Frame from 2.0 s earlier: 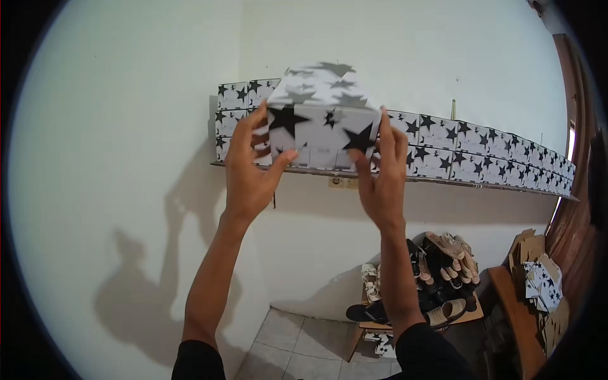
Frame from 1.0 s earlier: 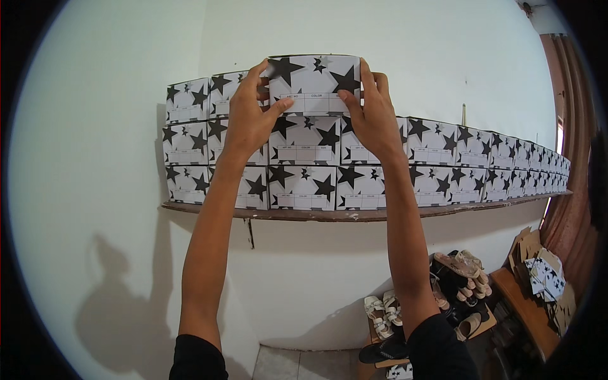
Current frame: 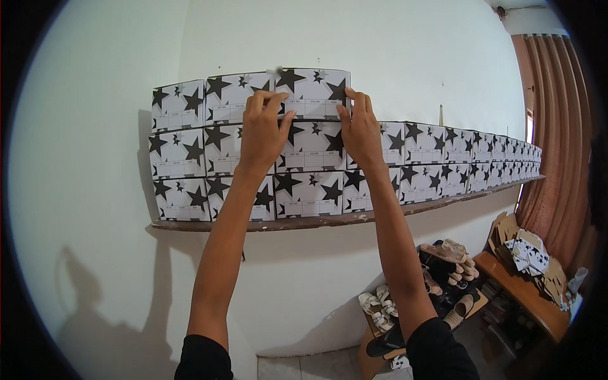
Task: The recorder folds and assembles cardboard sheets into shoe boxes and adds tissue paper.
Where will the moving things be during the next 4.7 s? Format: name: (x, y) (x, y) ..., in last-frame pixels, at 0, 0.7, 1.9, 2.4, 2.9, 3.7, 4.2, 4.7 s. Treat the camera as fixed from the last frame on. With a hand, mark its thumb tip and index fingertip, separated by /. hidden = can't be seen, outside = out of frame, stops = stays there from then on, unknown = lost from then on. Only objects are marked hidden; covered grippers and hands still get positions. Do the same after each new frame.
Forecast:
star-patterned folding cardboard shoe box: (528, 254) (528, 254) (528, 254) (528, 254) (528, 254) (528, 254) (530, 256) (539, 245)
left hand: (293, 113)/(286, 96) (300, 159)/(288, 131) (496, 324)/(495, 317) (519, 288)/(519, 283) (526, 267)/(526, 265) (526, 265)/(524, 263) (530, 273)/(533, 265) (537, 246)/(542, 242)
right hand: (342, 105)/(349, 93) (340, 159)/(364, 124) (521, 336)/(533, 326) (536, 301)/(544, 295) (539, 283)/(543, 281) (536, 274)/(540, 273) (538, 276)/(543, 278) (548, 255)/(550, 256)

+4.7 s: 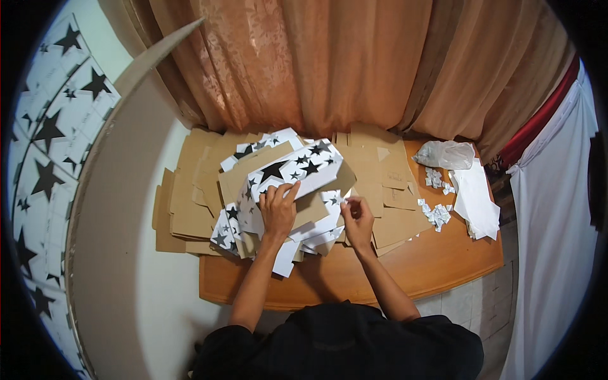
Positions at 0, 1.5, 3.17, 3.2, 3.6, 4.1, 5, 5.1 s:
star-patterned folding cardboard shoe box: (292, 188) (464, 290) (463, 256) stops
left hand: (291, 200)/(297, 184) (434, 293)/(435, 280) (458, 271)/(452, 255) (457, 272)/(452, 256) (455, 280)/(451, 258) (445, 265)/(448, 246) (464, 292)/(463, 283) (461, 287)/(462, 281)
right hand: (342, 206)/(347, 201) (478, 300)/(478, 293) (462, 264)/(467, 249) (462, 265)/(467, 249) (458, 266)/(463, 249) (455, 267)/(463, 248) stops

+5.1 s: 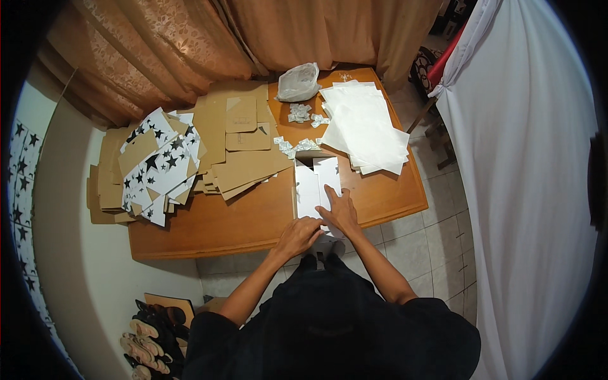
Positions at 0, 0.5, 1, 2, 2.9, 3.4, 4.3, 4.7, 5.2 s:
star-patterned folding cardboard shoe box: (317, 197) (317, 201) (316, 198) (315, 201) (314, 204) (316, 203) (324, 159) (298, 167) (305, 182)
left hand: (322, 234)/(323, 226) (312, 219)/(312, 213) (315, 217)/(314, 211) (303, 182)/(312, 178) (304, 191)/(311, 186) (303, 203)/(288, 190) (323, 210)/(311, 172) (308, 204)/(314, 181) (317, 226)/(320, 207)
right hand: (319, 210)/(329, 187) (320, 210)/(328, 187) (317, 211)/(326, 188) (317, 206)/(324, 189) (316, 206)/(322, 192) (328, 201)/(339, 192) (377, 160)/(351, 149) (365, 164)/(357, 166) (343, 194)/(350, 182)

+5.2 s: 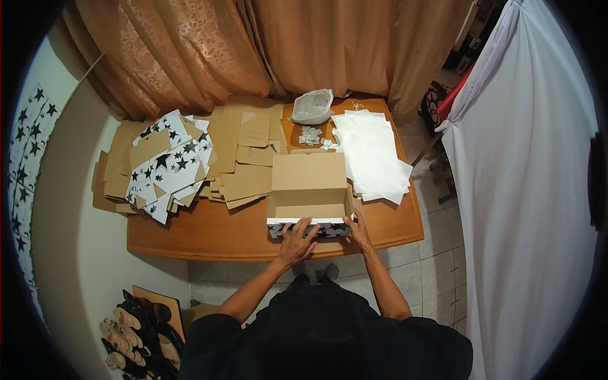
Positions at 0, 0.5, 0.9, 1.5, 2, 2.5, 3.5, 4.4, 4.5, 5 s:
star-patterned folding cardboard shoe box: (309, 201) (306, 200) (301, 194) (302, 200) (276, 145) stops
white tissue paper sheet: (372, 157) (372, 157) (372, 157) (372, 157) (372, 157) (378, 165) (390, 132) (315, 177) (310, 185) (309, 208)
left hand: (314, 245)/(319, 227) (285, 237)/(267, 221) (283, 236)/(273, 222) (288, 223)/(279, 208) (351, 204)/(348, 198) (362, 190)/(356, 186) (380, 139)/(379, 145) (271, 201)/(268, 199) (268, 212)/(266, 211) (269, 232)/(266, 233)
right hand: (344, 217)/(351, 207) (344, 225)/(353, 209) (342, 226)/(345, 211) (349, 222)/(359, 207) (380, 217)/(390, 206) (393, 202)/(405, 197) (411, 146)/(408, 145) (359, 183)/(356, 179) (355, 189)/(353, 186) (352, 210)/(360, 204)

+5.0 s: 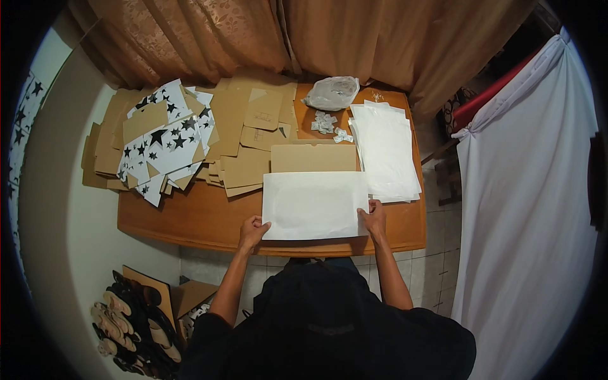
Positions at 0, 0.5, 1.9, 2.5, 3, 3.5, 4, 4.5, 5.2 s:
star-patterned folding cardboard shoe box: (313, 161) (313, 161) (313, 161) (313, 161) (313, 161) (304, 201) (267, 205) stops
white tissue paper sheet: (314, 205) (315, 204) (314, 216) (313, 216) (314, 217) (272, 222) stops
left hand: (269, 226)/(265, 226) (304, 214)/(303, 202) (295, 220)/(301, 207) (295, 219)/(300, 206) (304, 215)/(303, 213) (272, 214)/(268, 207) (241, 228)/(234, 222) (315, 182)/(312, 176) (333, 171)/(331, 160)
right hand: (359, 211)/(367, 205) (324, 212)/(330, 199) (331, 212)/(331, 201) (330, 214)/(328, 205) (325, 212)/(324, 205) (345, 206)/(352, 190) (307, 206)/(313, 188) (341, 190)/(346, 181) (342, 171)/(344, 163)

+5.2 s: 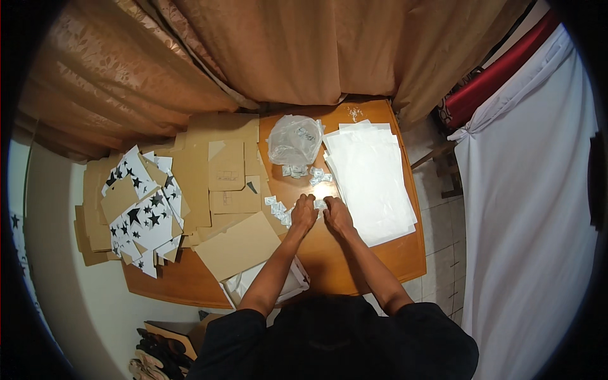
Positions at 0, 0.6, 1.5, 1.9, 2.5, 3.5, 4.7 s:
star-patterned folding cardboard shoe box: (252, 264) (252, 264) (252, 264) (252, 264) (258, 271) (264, 283) (259, 270)
small silica gel packet: (320, 203) (321, 209) (269, 272) (266, 282) (266, 282) hidden hidden
left hand: (317, 211)/(313, 200) (316, 208)/(315, 206) (265, 275)/(263, 272) (236, 263)/(235, 259) (223, 239)/(218, 230) (261, 305)/(260, 300) (256, 292)/(257, 288)
right hand: (326, 211)/(327, 201) (325, 212)/(327, 209) (275, 269)/(274, 264) (263, 259)/(261, 252) (242, 235)/(234, 218) (282, 295)/(278, 292) (277, 288)/(274, 283)

